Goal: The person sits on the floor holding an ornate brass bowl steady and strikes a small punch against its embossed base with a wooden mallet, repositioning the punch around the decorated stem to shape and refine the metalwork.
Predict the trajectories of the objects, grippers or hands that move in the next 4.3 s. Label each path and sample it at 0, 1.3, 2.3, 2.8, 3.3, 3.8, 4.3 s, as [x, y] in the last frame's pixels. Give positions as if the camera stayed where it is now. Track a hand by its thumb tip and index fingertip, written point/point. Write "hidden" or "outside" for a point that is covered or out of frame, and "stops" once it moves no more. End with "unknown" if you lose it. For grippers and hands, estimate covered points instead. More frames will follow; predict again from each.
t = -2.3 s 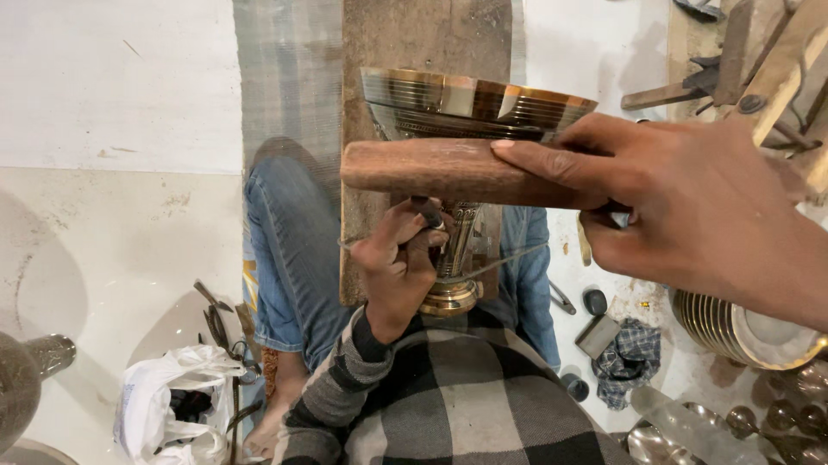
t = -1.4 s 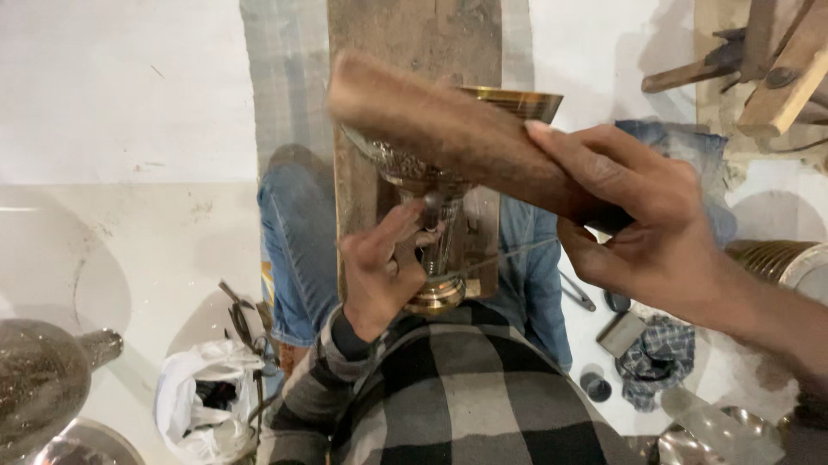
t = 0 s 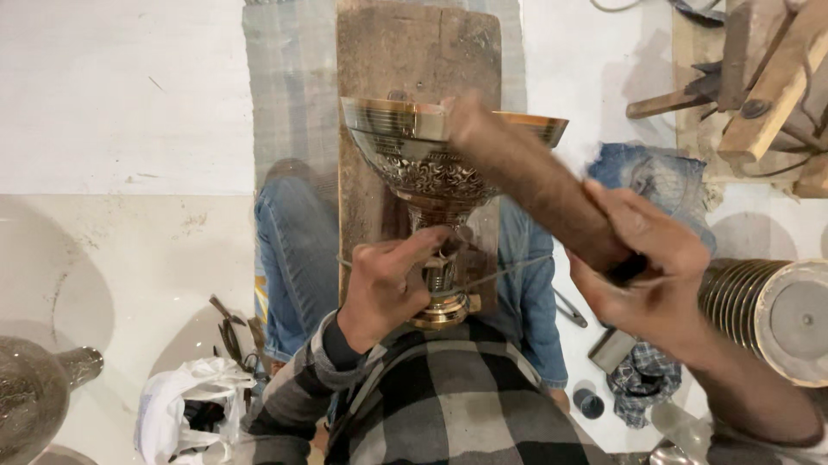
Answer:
wooden mallet stick: [543, 187] [523, 212] [578, 201] [573, 286] [545, 325] [552, 256] [499, 214]
small dark metal punch: [446, 245] [434, 257] [464, 250] [498, 269] [504, 289] [470, 254] [439, 253]
left hand: [412, 272]/[443, 224] [418, 256]/[431, 233] [433, 286]/[462, 230] [441, 270]/[495, 242] [454, 274]/[516, 263] [422, 285]/[469, 235] [417, 261]/[428, 234]
right hand: [576, 247]/[586, 169] [553, 222]/[497, 203] [589, 262]/[603, 203] [576, 337]/[598, 285] [531, 355]/[566, 324] [585, 310]/[589, 252] [565, 252]/[534, 190]

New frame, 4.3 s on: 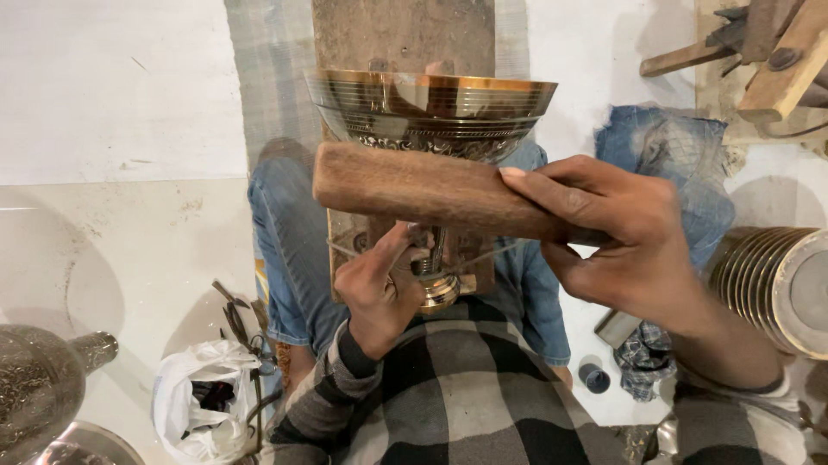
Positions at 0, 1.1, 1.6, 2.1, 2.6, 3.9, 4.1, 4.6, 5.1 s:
wooden mallet stick: [472, 196] [451, 181] [471, 189] [434, 175] [414, 187] [504, 203] [530, 181] [525, 195] [465, 141]
small dark metal punch: [418, 238] [427, 239] [389, 231] [388, 236] [372, 223] [411, 240] [442, 241] [415, 216] [409, 217]
left hand: [396, 247]/[405, 219] [412, 272]/[420, 220] [390, 238]/[395, 216] [384, 242]/[384, 221] [390, 234]/[388, 222] [390, 250]/[405, 223] [398, 279]/[427, 225] [379, 248]/[407, 201] [382, 234]/[401, 204]
right hand: [547, 235]/[506, 170] [542, 227]/[533, 155] [544, 245]/[513, 168] [534, 195]/[440, 143] [490, 232]/[448, 162] [569, 221]/[498, 185] [557, 245]/[570, 166] [553, 262]/[565, 190] [539, 230]/[496, 133]

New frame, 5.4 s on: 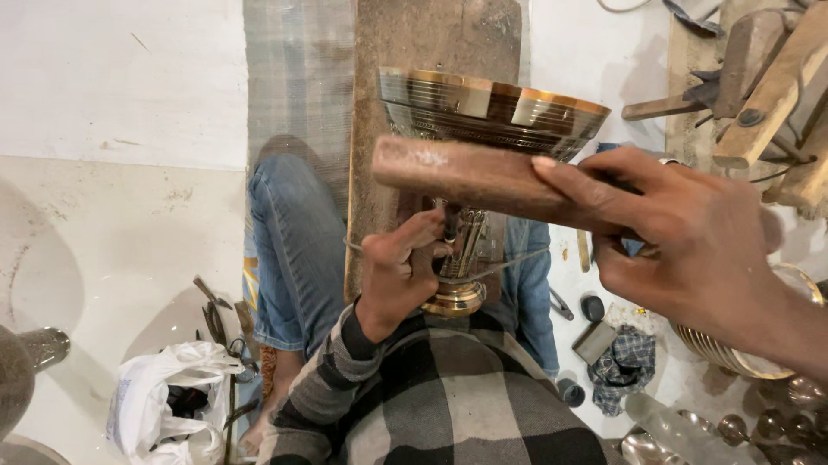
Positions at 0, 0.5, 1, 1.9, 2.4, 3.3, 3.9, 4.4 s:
wooden mallet stick: [537, 187] [565, 198] [565, 224] [520, 147] [683, 95] [577, 144] [618, 183] [581, 287]
small dark metal punch: [450, 225] [439, 231] [462, 228] [397, 216] [415, 213] [441, 204] [495, 202] [518, 244]
left hand: [433, 235]/[443, 204] [430, 235]/[432, 215] [423, 239]/[459, 217] [412, 232]/[406, 205] [439, 227]/[426, 197] [440, 208]/[445, 186] [454, 231]/[493, 182] [462, 228]/[513, 222]
right hand: [609, 229]/[547, 167] [640, 246]/[555, 177] [634, 282]/[602, 214] [586, 202]/[589, 125] [580, 150]/[606, 113] [648, 189]/[575, 125] [651, 227]/[661, 180] [587, 315]/[625, 289]

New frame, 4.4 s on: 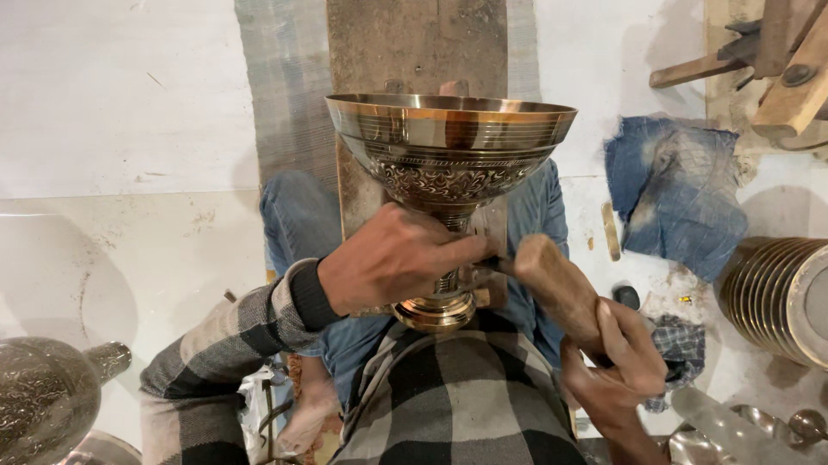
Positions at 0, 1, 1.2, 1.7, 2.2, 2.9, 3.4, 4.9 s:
wooden mallet stick: [569, 300] [481, 201] [458, 165] [492, 165] [447, 154] [523, 194] [502, 193] [572, 307]
small dark metal punch: [489, 262] [378, 218] [383, 218] [390, 228] [382, 225] [401, 235] [411, 239] [516, 266]
left hand: [431, 248]/[481, 241] [392, 223]/[386, 202] [391, 226]/[391, 206] [388, 232]/[387, 201] [389, 232]/[386, 208] [401, 232]/[401, 216] [399, 240]/[406, 230] [463, 264]/[518, 240]
right hand: [581, 328]/[613, 303] [541, 242]/[524, 192] [539, 208]/[470, 150] [569, 204]/[452, 147] [527, 187]/[425, 117] [596, 241]/[512, 169] [597, 221]/[505, 176] [557, 346]/[577, 316]

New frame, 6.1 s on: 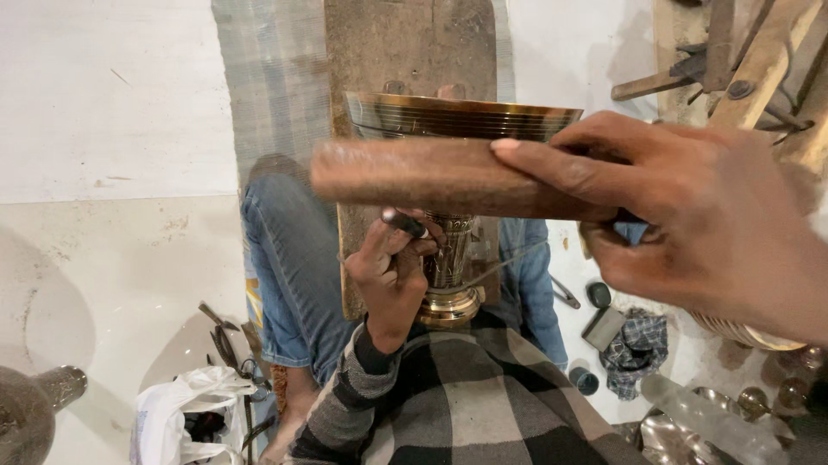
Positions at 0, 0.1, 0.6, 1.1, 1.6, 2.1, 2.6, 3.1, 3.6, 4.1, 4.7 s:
wooden mallet stick: [524, 178] [550, 163] [518, 190] [571, 188] [590, 206] [604, 196] [593, 243] [567, 296] [574, 274] [509, 193] [504, 199]
small dark metal punch: [409, 225] [411, 225] [417, 237] [430, 236] [434, 247] [473, 226] [509, 230] [542, 249] [423, 228] [420, 234] [422, 248]
left hand: [412, 234]/[415, 209] [405, 235]/[419, 212] [411, 243]/[419, 220] [430, 236]/[427, 216] [441, 234]/[446, 224] [444, 255]/[463, 212] [465, 262]/[510, 209] [486, 251]/[548, 226] [445, 236]/[436, 209] [419, 239]/[420, 213] [418, 242]/[420, 233]
right hand: [593, 219]/[518, 161] [603, 202]/[518, 132] [612, 233]/[506, 179] [616, 212]/[556, 167] [633, 232]/[573, 186] [641, 230]/[629, 165] [630, 285]/[651, 231] [570, 334]/[594, 306] [541, 311]/[573, 273] [576, 230]/[543, 163] [613, 230]/[515, 187]

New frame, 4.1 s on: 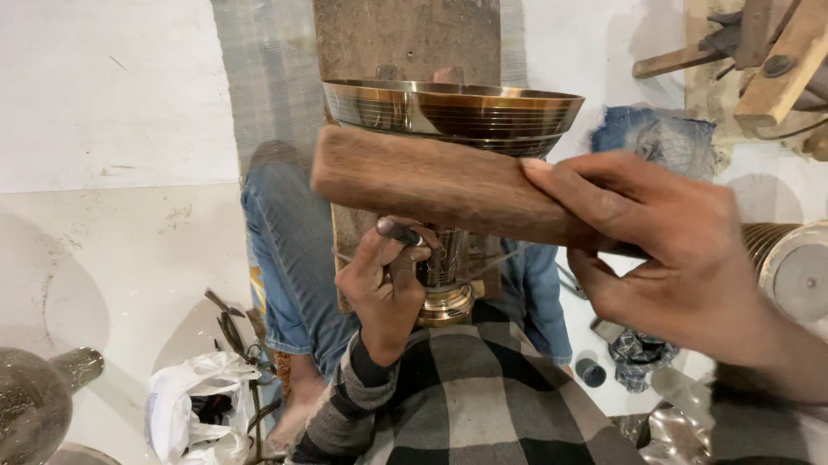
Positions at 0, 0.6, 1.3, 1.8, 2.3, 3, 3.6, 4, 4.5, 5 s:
wooden mallet stick: [492, 196] [489, 201] [565, 225] [545, 215] [618, 226] [653, 203] [569, 292] [576, 292] [515, 214] [551, 208]
small dark metal punch: [404, 234] [407, 249] [402, 262] [418, 254] [445, 246] [484, 236] [531, 255] [471, 218] [415, 245] hidden
left hand: [404, 238]/[403, 212] [403, 242]/[404, 233] [410, 266]/[403, 244] [428, 251]/[420, 235] [430, 257]/[426, 250] [458, 278]/[489, 223] [483, 268]/[527, 237] [459, 217]/[494, 198] [410, 249]/[416, 223] [409, 260]/[415, 234]
right hand: [565, 235]/[526, 165] [608, 236]/[499, 188] [628, 281]/[548, 223] [615, 244]/[556, 196] [611, 231]/[573, 215] [652, 269]/[668, 217] [565, 328]/[587, 300] [543, 325]/[582, 291] [556, 262]/[567, 204] [606, 235]/[525, 190]

